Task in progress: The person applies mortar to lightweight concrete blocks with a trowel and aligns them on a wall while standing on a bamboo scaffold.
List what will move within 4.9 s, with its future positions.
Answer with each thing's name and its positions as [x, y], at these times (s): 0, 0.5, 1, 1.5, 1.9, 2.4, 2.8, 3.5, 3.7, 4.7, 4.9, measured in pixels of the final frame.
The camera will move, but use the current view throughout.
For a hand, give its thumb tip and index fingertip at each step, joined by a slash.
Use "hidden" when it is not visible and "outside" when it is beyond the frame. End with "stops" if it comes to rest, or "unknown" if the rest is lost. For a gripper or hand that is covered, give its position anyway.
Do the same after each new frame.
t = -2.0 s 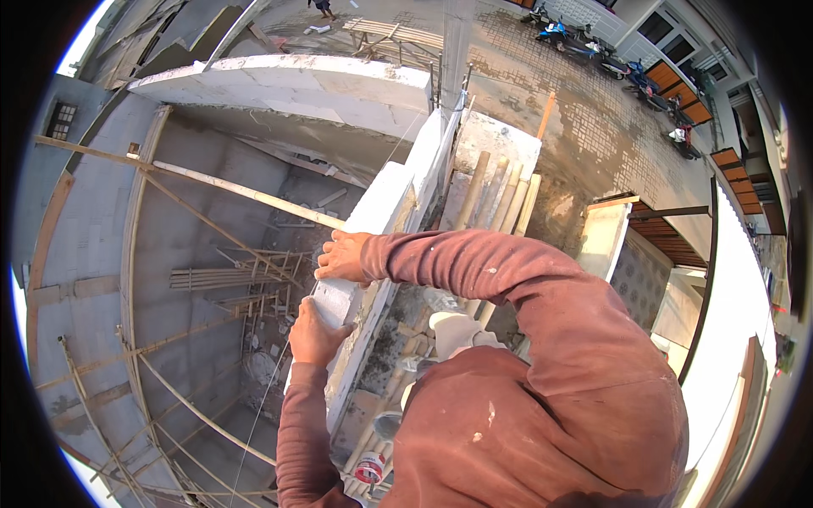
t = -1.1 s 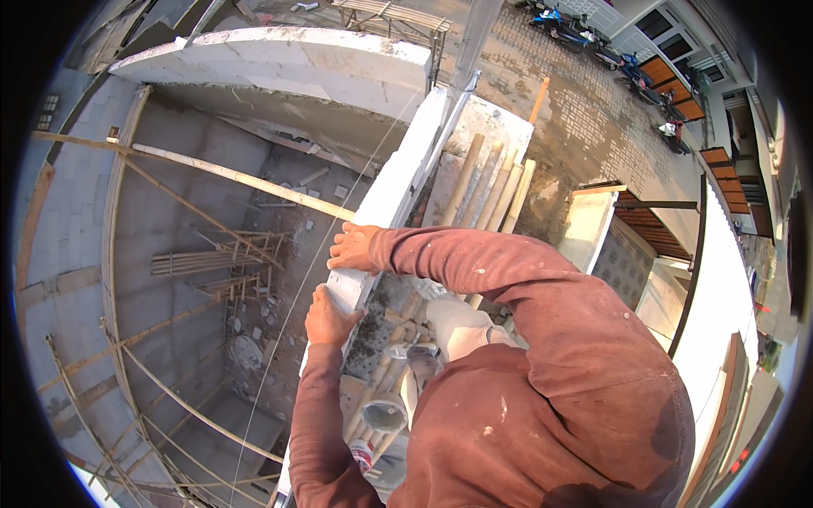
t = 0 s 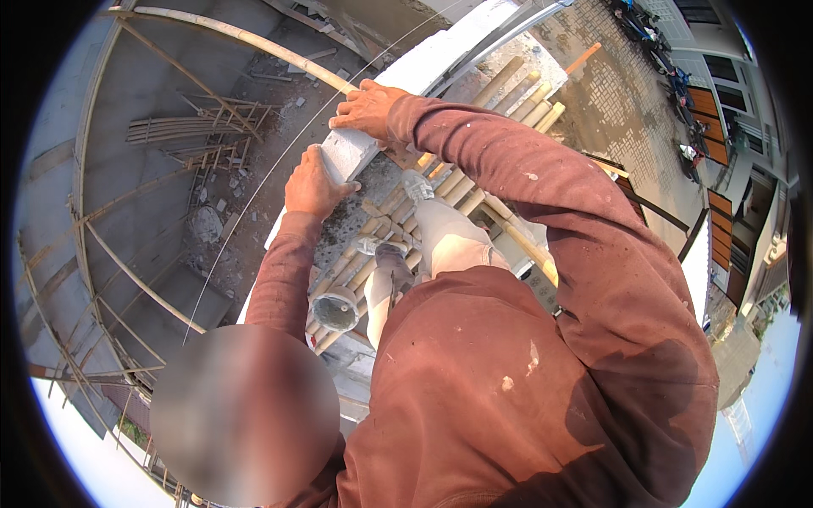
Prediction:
white lightweight concrete block: [366, 127] [322, 178] [336, 162] [338, 163] [336, 163] [340, 168] [341, 171] [345, 170] [351, 164] stops
left hand: [354, 190]/[320, 153] [343, 268]/[317, 257] [324, 222]/[304, 211] [325, 220]/[305, 208] [323, 223]/[302, 212] [320, 223]/[304, 208] [317, 231]/[300, 217] [315, 230]/[301, 219] [314, 231]/[297, 219] stops
right hand: [387, 139]/[339, 127] [388, 129]/[343, 108] [392, 128]/[347, 107] [393, 128]/[346, 107] [394, 126]/[346, 105] [403, 119]/[348, 98] [408, 110]/[356, 93] [412, 112]/[359, 93] [421, 113]/[378, 74] [452, 93]/[446, 91] [444, 91]/[441, 87]

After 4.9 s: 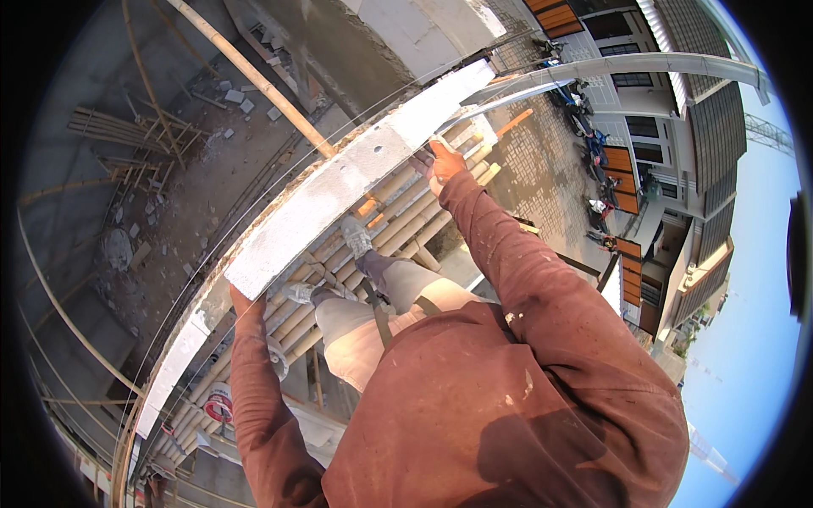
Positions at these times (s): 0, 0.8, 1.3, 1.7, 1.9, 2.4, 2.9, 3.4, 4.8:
white lightweight concrete block: [319, 202] [327, 152] [313, 165] [310, 180] stops
left hand: [262, 273]/[246, 258] [319, 243]/[303, 211] [314, 243]/[304, 196] [323, 244]/[308, 195] [324, 238]/[308, 190] [242, 256]/[235, 245] [258, 246]/[255, 245] [259, 280]/[246, 271] [486, 60]/[486, 65]
right hand: [431, 140]/[425, 136] [386, 150]/[381, 149] [386, 152]/[378, 148] [379, 213]/[378, 211] [399, 277]/[401, 274] [416, 352]/[416, 352] [414, 330]/[414, 326] [410, 324]/[414, 323] [478, 307]/[478, 311]

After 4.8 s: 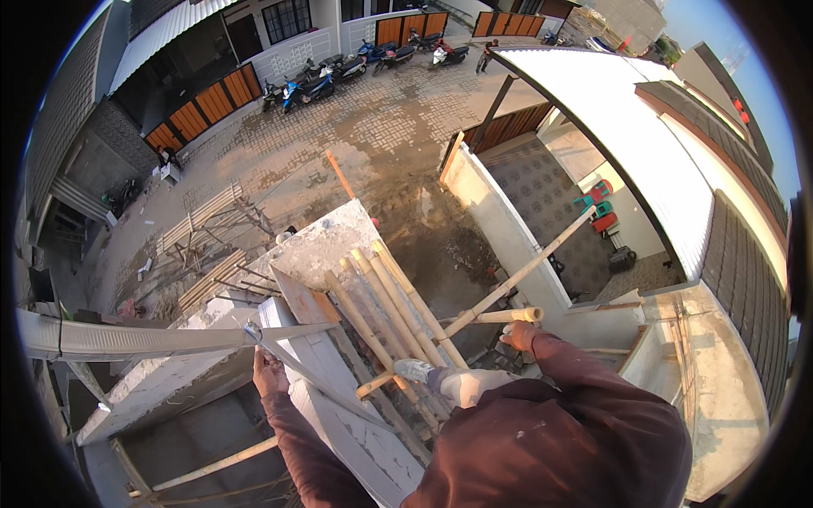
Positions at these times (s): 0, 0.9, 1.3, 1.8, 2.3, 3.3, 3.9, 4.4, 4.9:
left hand: [255, 348]/[261, 348] [269, 351]/[276, 351] [308, 459]/[309, 455] outside outside/[408, 507] outside/[428, 501] outside [525, 479]/[527, 473] [547, 385]/[544, 386]
right hand: [502, 341]/[508, 334] [499, 328]/[503, 319] [468, 313]/[468, 309] [383, 366]/[373, 354] [330, 443]/[312, 426] [358, 414]/[353, 402] [484, 425]/[479, 413] [410, 431]/[395, 424] [467, 485]/[455, 480]

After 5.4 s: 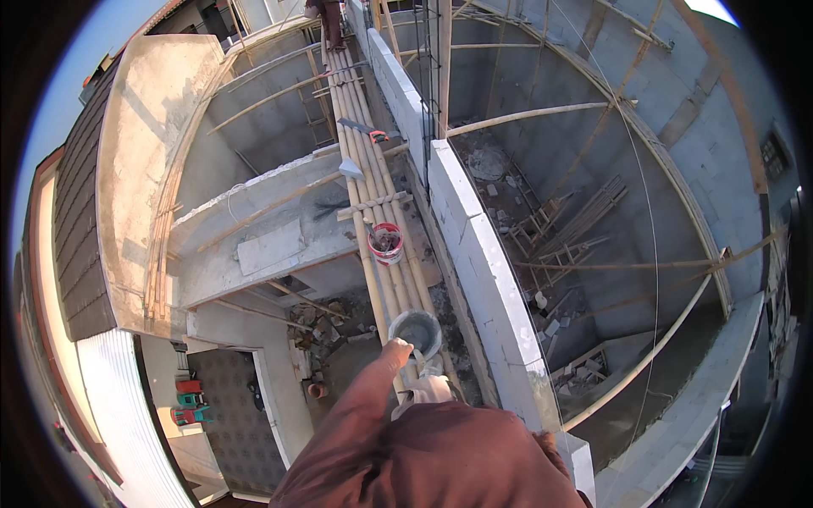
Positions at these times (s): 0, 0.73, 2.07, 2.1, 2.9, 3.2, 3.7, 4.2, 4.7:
left hand: [412, 351]/[410, 352] [393, 359]/[388, 359] [514, 417]/[510, 414] [515, 420]/[510, 417] [519, 441]/[541, 423] [527, 435]/[554, 426] [526, 433]/[550, 427] [526, 430]/[551, 425] [533, 427]/[551, 423]
right hand: [529, 427]/[534, 432] [494, 452]/[497, 457] [515, 494]/[519, 496] [524, 494]/[530, 497] [562, 482]/[589, 468] [558, 484]/[587, 468] [561, 485]/[588, 468] [562, 484]/[588, 466] [539, 498]/[570, 493]

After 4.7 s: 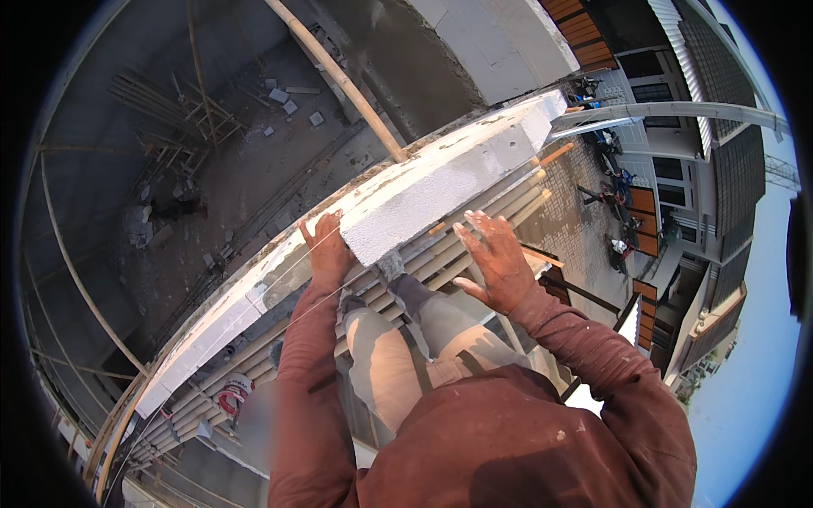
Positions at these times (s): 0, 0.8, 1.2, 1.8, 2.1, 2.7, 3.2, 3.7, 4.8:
white mortar bucket: [278, 354] [278, 354] [278, 354] [278, 354] [278, 354] [278, 354] [278, 354] [278, 354] [293, 367]
left hand: [352, 241]/[339, 216] [355, 253]/[344, 224] [351, 250]/[337, 220] [346, 330]/[333, 328] [343, 383]/[345, 386] [376, 416]/[370, 425] [362, 419]/[364, 418] [361, 413]/[371, 417] [324, 358]/[323, 350]
right hand: [462, 283]/[461, 227] [457, 278]/[468, 259] [473, 254]/[477, 246] [483, 283]/[493, 269] [442, 249]/[446, 233] [430, 260]/[435, 240] [355, 319]/[363, 305] [346, 320]/[341, 300] [344, 323]/[341, 308]

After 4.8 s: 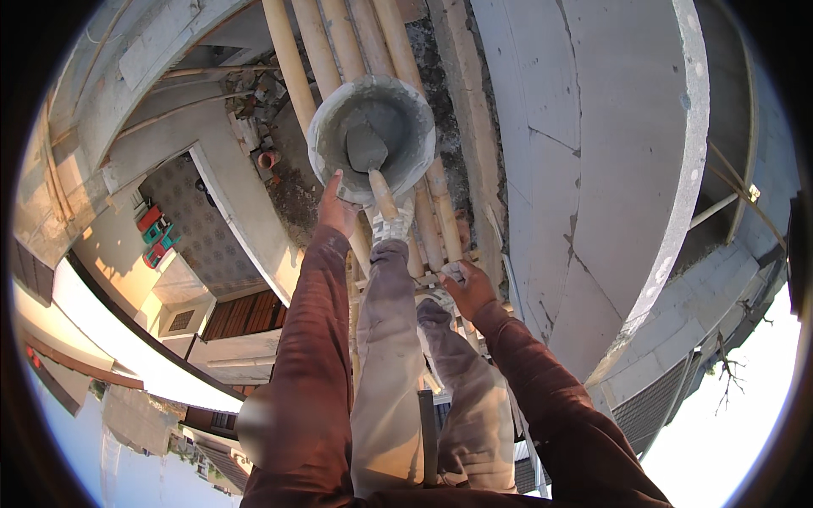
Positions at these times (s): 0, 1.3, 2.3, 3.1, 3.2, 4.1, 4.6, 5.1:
white mortar bucket: [371, 140] [525, 475] outside hidden hidden hidden hidden hidden
wooden-handled trowel: [372, 165] [501, 341] [505, 282] [169, 6] outside hidden outside outside
left hand: [338, 176]/[347, 168] [432, 442]/[415, 407] [347, 471]/[298, 418] [85, 430]/[71, 371] unknown
right hand: [440, 279]/[452, 266] [509, 406]/[514, 382] [559, 415]/[580, 353] unknown

